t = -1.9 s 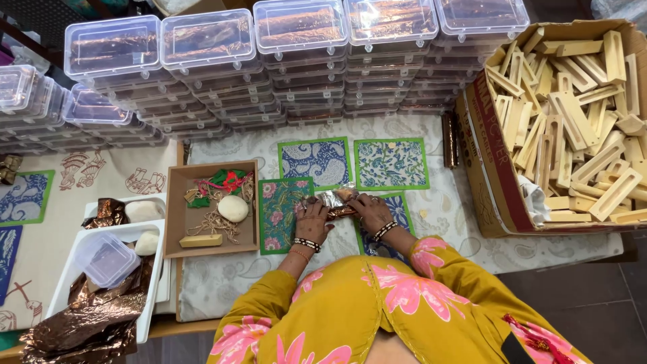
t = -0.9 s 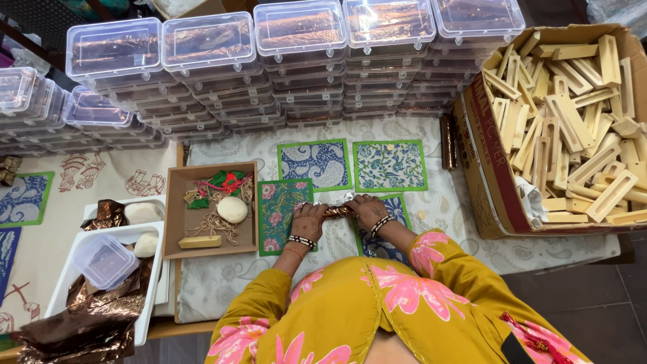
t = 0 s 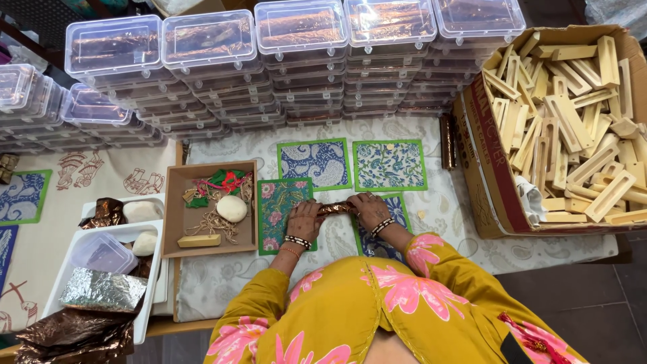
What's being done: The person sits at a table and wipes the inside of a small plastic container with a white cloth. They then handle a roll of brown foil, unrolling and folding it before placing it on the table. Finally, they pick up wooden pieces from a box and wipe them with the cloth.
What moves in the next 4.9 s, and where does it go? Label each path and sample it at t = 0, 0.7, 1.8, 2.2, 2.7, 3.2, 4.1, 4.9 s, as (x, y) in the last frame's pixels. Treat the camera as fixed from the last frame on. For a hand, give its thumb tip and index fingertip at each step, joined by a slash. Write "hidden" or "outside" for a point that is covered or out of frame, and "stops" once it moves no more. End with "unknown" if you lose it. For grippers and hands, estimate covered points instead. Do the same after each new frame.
brown foil roll: (335, 208) (338, 179) (342, 164) (343, 163) (347, 163) (353, 161) (357, 169) (366, 172)
left hand: (320, 220)/(320, 204) (316, 184)/(319, 169) (321, 173)/(317, 157) (321, 172)/(311, 144) (320, 170)/(314, 147) (332, 167)/(333, 161) (331, 183)/(324, 165) (320, 168)/(314, 161)
right hand: (355, 209)/(349, 201) (363, 174)/(361, 169) (378, 167)/(381, 153) (384, 158)/(381, 153) (392, 153)/(391, 156) (398, 150)/(397, 153) (400, 168)/(399, 162) (391, 189)/(392, 166)

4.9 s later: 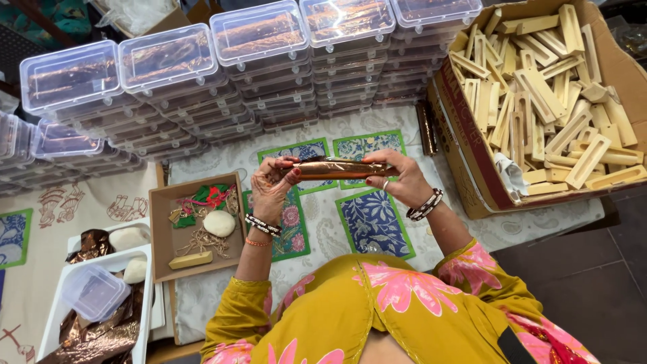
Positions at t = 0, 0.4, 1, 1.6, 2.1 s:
brown foil roll: (342, 169) (375, 150) (422, 131) (421, 126) (420, 125)
left hand: (296, 170)/(289, 165) (301, 171)/(295, 161) (303, 221)/(303, 215) (297, 222)/(299, 215) (295, 220)/(296, 215)
right hand: (369, 182)/(366, 160) (397, 166)/(400, 153) (426, 147)/(436, 147) stops

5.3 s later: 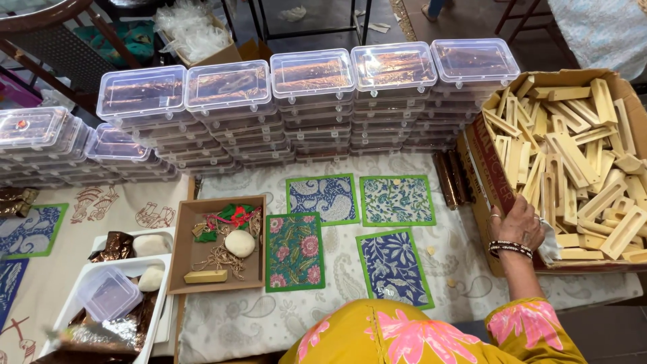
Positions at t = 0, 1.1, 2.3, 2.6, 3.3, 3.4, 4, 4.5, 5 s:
clear rectangular plastic container: hidden (403, 187) (320, 246) (317, 247) (314, 239) (326, 232) (340, 222) (345, 204) (338, 201)
white cloth: (548, 243) (548, 243) (548, 243) (537, 229) (510, 193) (441, 195) (357, 178) (349, 187) (328, 221)
long thin clear plastic packet: hidden (325, 178) (331, 184) (483, 147) (574, 167) stops
right hand: (493, 213)/(520, 197) (427, 190)/(424, 186) (364, 192)/(360, 189) (510, 177)/(515, 172) (514, 197)/(519, 193) (452, 204)/(457, 198) (353, 200)/(354, 177) (337, 215)/(335, 189) (326, 250)/(324, 219)

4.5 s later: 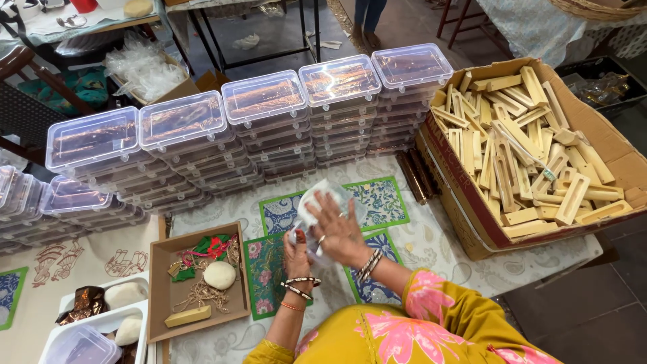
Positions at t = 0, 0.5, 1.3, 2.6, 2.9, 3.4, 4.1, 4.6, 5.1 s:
clear rectangular plastic container: (321, 217) (314, 216) (327, 212) (345, 223) (376, 227) (332, 225) (346, 224) (373, 233) (364, 215)
white cloth: (321, 200) (306, 237) (322, 226) (388, 213) (393, 190) (369, 229) (378, 209) (391, 184) (350, 218)
left hand: (298, 233)/(300, 231) (280, 231)/(287, 227) (293, 230)/(298, 229) (309, 228)/(309, 222) (355, 241)/(343, 235) (328, 230)/(326, 226) (338, 224)/(304, 217) (355, 240)/(344, 224) (344, 232)/(330, 223)
right hand: (314, 229)/(309, 204) (308, 266)/(302, 235) (322, 262)/(311, 234) (383, 193)/(366, 196) (393, 175)/(375, 183) (376, 217)/(357, 221) (379, 204)/(368, 217) (396, 173)/(391, 184) (358, 235)/(347, 214)

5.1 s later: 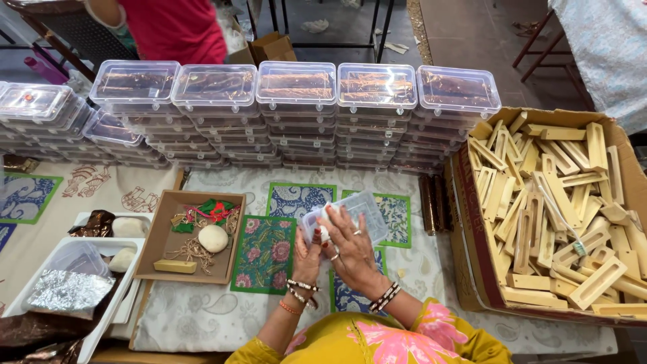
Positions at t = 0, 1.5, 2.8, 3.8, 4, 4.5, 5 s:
clear rectangular plastic container: (346, 222) (326, 226) (320, 216) (327, 222) (326, 219) (332, 226) (312, 213)
white cloth: (326, 221) (367, 249) (345, 210) (336, 206) (350, 204) (357, 195) (355, 209)
left hand: (319, 233)/(312, 219) (303, 225)/(294, 215) (307, 222)/(307, 220) (321, 240)/(314, 218) (311, 229)/(307, 217) (313, 232)/(307, 221) (285, 221)/(282, 213)
right hand: (327, 240)/(323, 216) (369, 215)/(359, 209) (345, 215)/(343, 200) (336, 218)/(330, 195) (347, 216)/(346, 191) (356, 199)/(356, 181) (359, 211)/(347, 203)

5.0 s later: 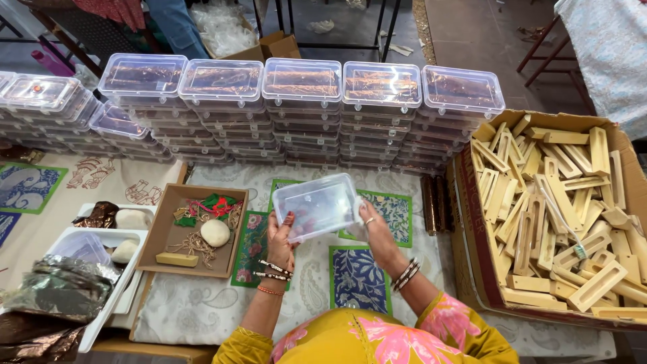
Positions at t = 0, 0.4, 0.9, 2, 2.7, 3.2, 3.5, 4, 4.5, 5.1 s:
clear rectangular plastic container: (317, 207) (327, 209) (348, 228) (339, 233) (319, 210) (311, 206) (305, 199) (301, 203) (304, 207) (300, 227)
white cloth: (360, 204) (365, 198) (377, 189) (358, 207) (342, 202) (345, 189) (299, 213) (342, 199) (348, 205) (340, 180)
left hand: (290, 214)/(287, 207) (302, 215)/(298, 207) (329, 233)/(326, 216) (310, 231)/(316, 228) (296, 222)/(301, 215) (292, 217)/(296, 210) (278, 212)/(283, 205) (272, 212)/(280, 209) (280, 215)/(274, 180) (284, 217)/(299, 210)
right hand: (363, 206)/(352, 198) (371, 196)/(364, 186) (380, 190)/(371, 192) (359, 213)/(357, 205) (338, 219)/(336, 193) (335, 201)/(336, 176) (302, 230)/(299, 202) (343, 195)/(341, 186) (346, 203)/(345, 194) (341, 192)/(341, 183)

